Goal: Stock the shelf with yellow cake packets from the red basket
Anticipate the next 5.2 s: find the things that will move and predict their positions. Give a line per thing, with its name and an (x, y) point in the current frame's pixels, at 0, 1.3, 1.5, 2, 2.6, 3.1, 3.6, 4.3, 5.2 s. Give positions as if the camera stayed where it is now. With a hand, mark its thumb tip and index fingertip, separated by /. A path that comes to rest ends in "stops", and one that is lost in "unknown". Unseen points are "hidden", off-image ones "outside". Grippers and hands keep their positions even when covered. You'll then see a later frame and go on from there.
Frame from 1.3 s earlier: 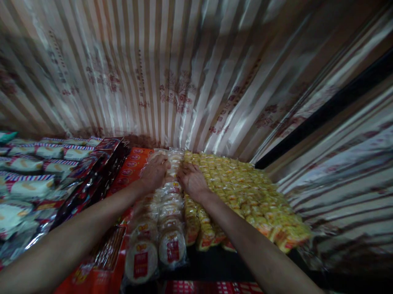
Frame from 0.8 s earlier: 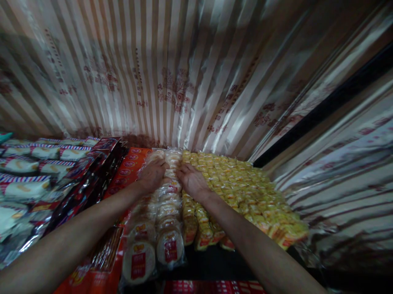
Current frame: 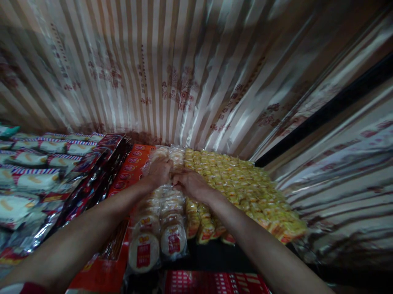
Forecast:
left hand: (172, 174)/(171, 171) (173, 181)/(172, 173) (173, 182)/(173, 173) (174, 191)/(172, 173) (174, 190)/(172, 173) (172, 195)/(171, 175) (174, 195)/(171, 176) (174, 203)/(171, 176) (173, 223)/(174, 185)
right hand: (177, 187)/(175, 187) (179, 190)/(180, 192) (179, 188)/(181, 189) (179, 184)/(182, 184) (179, 194)/(176, 189) (182, 189)/(181, 184) (177, 201)/(177, 199) (175, 220)/(176, 219) (187, 217)/(188, 201)

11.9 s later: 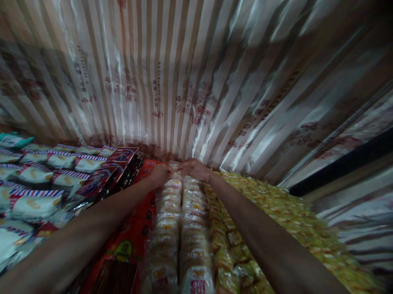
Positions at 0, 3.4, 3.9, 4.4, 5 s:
row of white round cake packets: (167, 225) (165, 241) stops
right hand: (179, 173)/(178, 172) (180, 194)/(178, 196) (180, 192)/(182, 192) (178, 204)/(177, 202) (181, 201)/(179, 197)

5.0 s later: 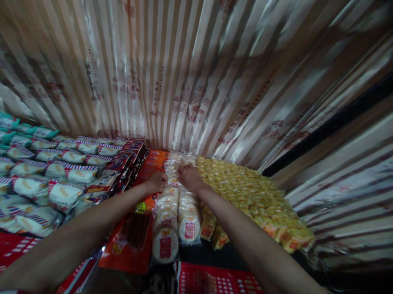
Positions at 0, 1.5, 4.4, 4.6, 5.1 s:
row of white round cake packets: (189, 202) (189, 202) (190, 193) stops
row of white round cake packets: (168, 203) (168, 204) (172, 191) stops
left hand: (165, 184)/(165, 187) (166, 185)/(168, 187) (162, 211)/(165, 205) (161, 211)/(161, 204) (164, 215)/(160, 199)
right hand: (181, 177)/(179, 175) (178, 187)/(177, 186) (171, 228)/(164, 212) (173, 230)/(167, 214) (180, 255)/(186, 234)

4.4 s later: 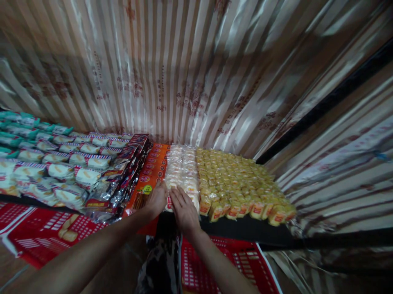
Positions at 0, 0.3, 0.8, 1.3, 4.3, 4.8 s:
right hand: (174, 204)/(168, 192) (176, 206)/(171, 194) (182, 224)/(186, 207) (181, 215)/(187, 200) (179, 204)/(187, 193) (179, 204)/(186, 190)

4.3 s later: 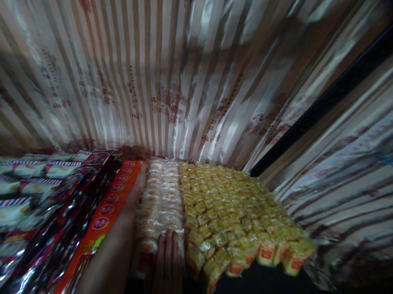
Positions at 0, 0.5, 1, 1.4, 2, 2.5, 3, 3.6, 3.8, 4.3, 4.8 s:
row of white round cake packets: (171, 204) (169, 203) (168, 201) (170, 197) (171, 211) (168, 208) (165, 213) (168, 208) stops
row of white round cake packets: (151, 204) (149, 208) (147, 203) (147, 201) (150, 209) (148, 206) (145, 207) stops
right hand: (151, 262)/(162, 239) (147, 269)/(157, 242) (159, 267)/(165, 243) (169, 266)/(168, 238) (147, 179)/(153, 169) (152, 173)/(161, 165) (156, 169)/(163, 160) outside outside/(243, 280) outside/(236, 270) outside/(211, 276)

